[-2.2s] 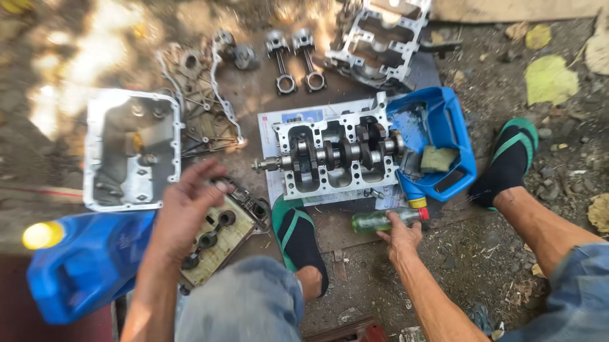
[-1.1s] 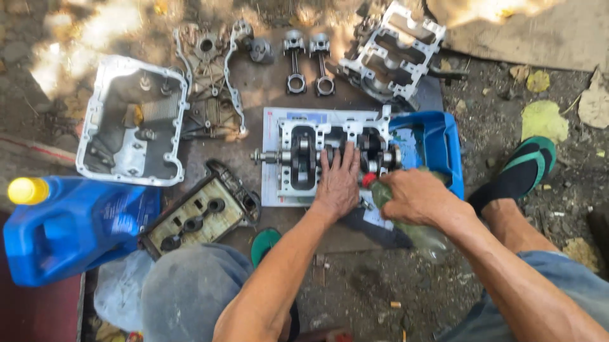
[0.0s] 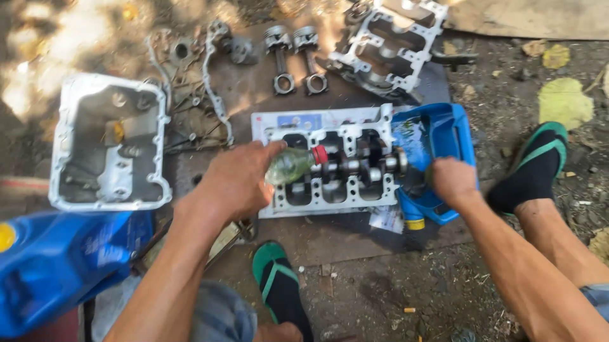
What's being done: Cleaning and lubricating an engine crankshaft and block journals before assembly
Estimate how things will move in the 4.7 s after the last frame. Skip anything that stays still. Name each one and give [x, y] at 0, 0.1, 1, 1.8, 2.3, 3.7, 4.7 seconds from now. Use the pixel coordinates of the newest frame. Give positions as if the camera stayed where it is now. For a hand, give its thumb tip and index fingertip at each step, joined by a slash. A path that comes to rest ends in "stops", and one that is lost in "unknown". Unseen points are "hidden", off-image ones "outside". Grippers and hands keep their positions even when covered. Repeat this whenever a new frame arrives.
clear plastic bottle with red cap: [284, 167] [251, 171] [200, 190] [236, 179] [255, 176] [304, 161] [242, 153]
yellowish sponge: [434, 151] [433, 143] [286, 170] [303, 141] [319, 163] hidden hidden
left hand: [268, 188]/[279, 147] [234, 183]/[246, 164] [208, 183]/[219, 181] [239, 180]/[247, 176] [266, 178]/[267, 180] [312, 173]/[313, 166] [251, 155]/[249, 148]
right hand: [439, 173]/[440, 175] [431, 150]/[435, 148] [291, 157]/[305, 157] [313, 153]/[313, 145] [325, 178]/[321, 173] [365, 186]/[361, 178] [313, 134]/[314, 134]

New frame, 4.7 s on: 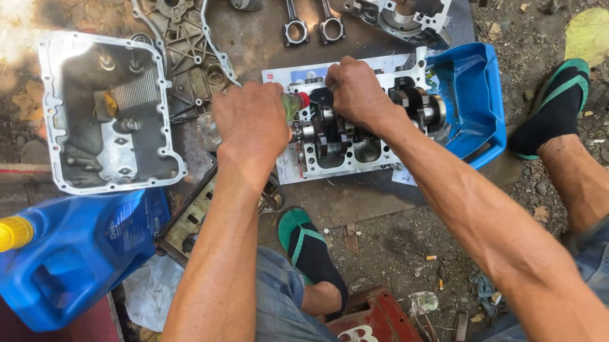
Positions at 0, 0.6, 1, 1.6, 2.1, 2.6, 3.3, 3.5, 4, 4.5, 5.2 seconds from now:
clear plastic bottle with red cap: [262, 114] [240, 123] [249, 125] [285, 113] [305, 136] [330, 125] [369, 137] [374, 129] [395, 116] [368, 140] [371, 117]
yellowish sponge: hidden [295, 94] [340, 82] [346, 90] [354, 153] [370, 155] [430, 126] [422, 141] [447, 106] [365, 180] [458, 155]
left hand: [273, 115]/[269, 108] [250, 128]/[246, 119] [272, 126]/[258, 129] [306, 126]/[297, 124] [305, 135]/[314, 136] [337, 124]/[346, 130] [388, 136]/[378, 137] [390, 136]/[386, 127] [413, 124]/[402, 115] [380, 144]/[373, 146] [362, 139]/[377, 92]
right hand: [334, 86]/[334, 86] [299, 85]/[299, 90] [345, 75]/[343, 75] [351, 86]/[353, 90] [368, 154]/[358, 152] [378, 158]/[375, 154] [434, 140]/[432, 132] [420, 151]/[412, 148] [441, 131]/[440, 130] [367, 184]/[369, 178] [449, 143]/[458, 141]

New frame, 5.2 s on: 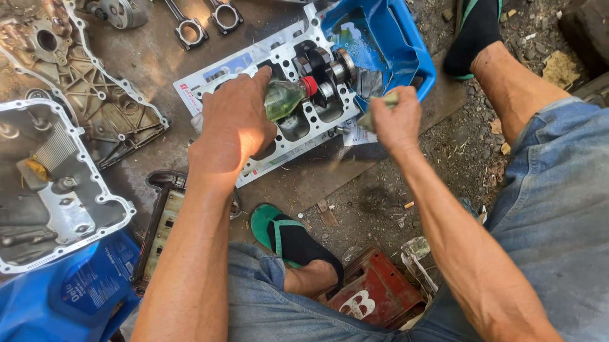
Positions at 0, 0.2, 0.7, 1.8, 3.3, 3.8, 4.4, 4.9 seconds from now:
clear plastic bottle with red cap: [266, 104] [263, 104] [322, 134] [337, 196] stops
yellowish sponge: [378, 111] [372, 93] [366, 134] hidden hidden hidden hidden hidden
steel crankshaft: [276, 104] [276, 104] [276, 104] [251, 107] [248, 114] [246, 114] [245, 115] [242, 112]
left hand: [264, 129]/[266, 76] [251, 128]/[262, 79] [323, 162]/[319, 124] [198, 150]/[192, 132] [210, 157]/[198, 157] [207, 164]/[185, 164] [201, 147]/[193, 144] [198, 150]/[185, 143]
right hand: [365, 101]/[373, 97] [370, 63]/[369, 63] [349, 145]/[345, 128] [351, 207]/[344, 189] stops

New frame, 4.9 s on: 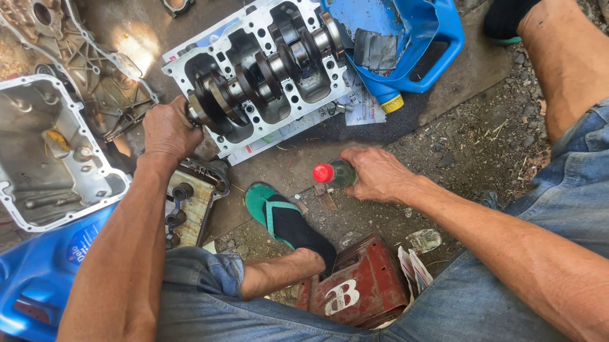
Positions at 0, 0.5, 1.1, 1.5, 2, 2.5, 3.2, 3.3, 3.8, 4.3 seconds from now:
left hand: [201, 123]/[188, 115] [200, 128]/[192, 124] [201, 131]/[188, 132] [177, 135]/[177, 130] [197, 122]/[182, 117] [199, 122]/[183, 118] [198, 133]/[184, 133] [193, 132]/[171, 136] [202, 123]/[185, 120] [203, 125]/[183, 124]

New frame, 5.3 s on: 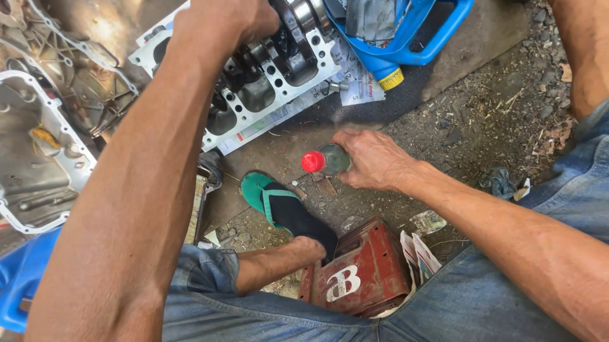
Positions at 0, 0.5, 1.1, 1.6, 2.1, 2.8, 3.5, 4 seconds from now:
steel crankshaft: [242, 63] [241, 64] [241, 65] [235, 63] [231, 66] [231, 66] stops
right hand: [345, 173]/[335, 147] [344, 175]/[334, 150] [350, 177]/[339, 153] [352, 179]/[343, 154] [353, 180]/[341, 153] [353, 180]/[343, 156] [355, 178]/[344, 157] [351, 177]/[340, 153]

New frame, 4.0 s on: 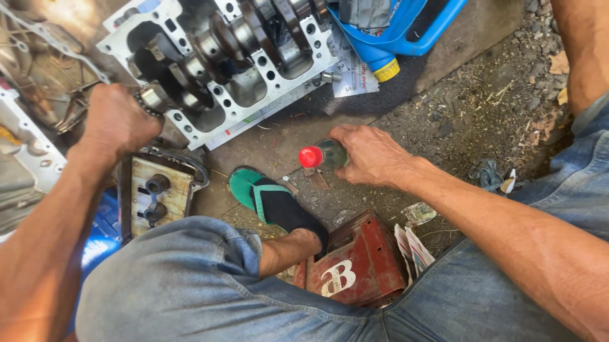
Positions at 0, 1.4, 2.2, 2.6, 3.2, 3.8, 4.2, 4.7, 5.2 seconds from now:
clear plastic bottle with red cap: [327, 154] [345, 153] [279, 117] [259, 124] stops
steel crankshaft: [214, 52] [234, 58] [234, 58] [234, 58] [234, 58] [200, 15] outside outside outside
aluminium engine block: [220, 55] [220, 55] [220, 55] [220, 55] [220, 55] [211, 20] [202, 11] [215, 8] outside
left hand: [140, 120]/[136, 129] [160, 171]/[136, 148] [253, 155]/[248, 133] [245, 132]/[216, 108] [238, 110]/[233, 101] [225, 72]/[213, 74] [206, 39]/[190, 50] [218, 35]/[202, 40] [224, 37]/[202, 42]
right hand: [346, 171]/[335, 146] [347, 157]/[334, 124] [322, 144]/[317, 103] outside [330, 105]/[325, 104] [297, 101]/[295, 90] [295, 99]/[293, 94] [296, 98]/[292, 96] [311, 95]/[301, 89]

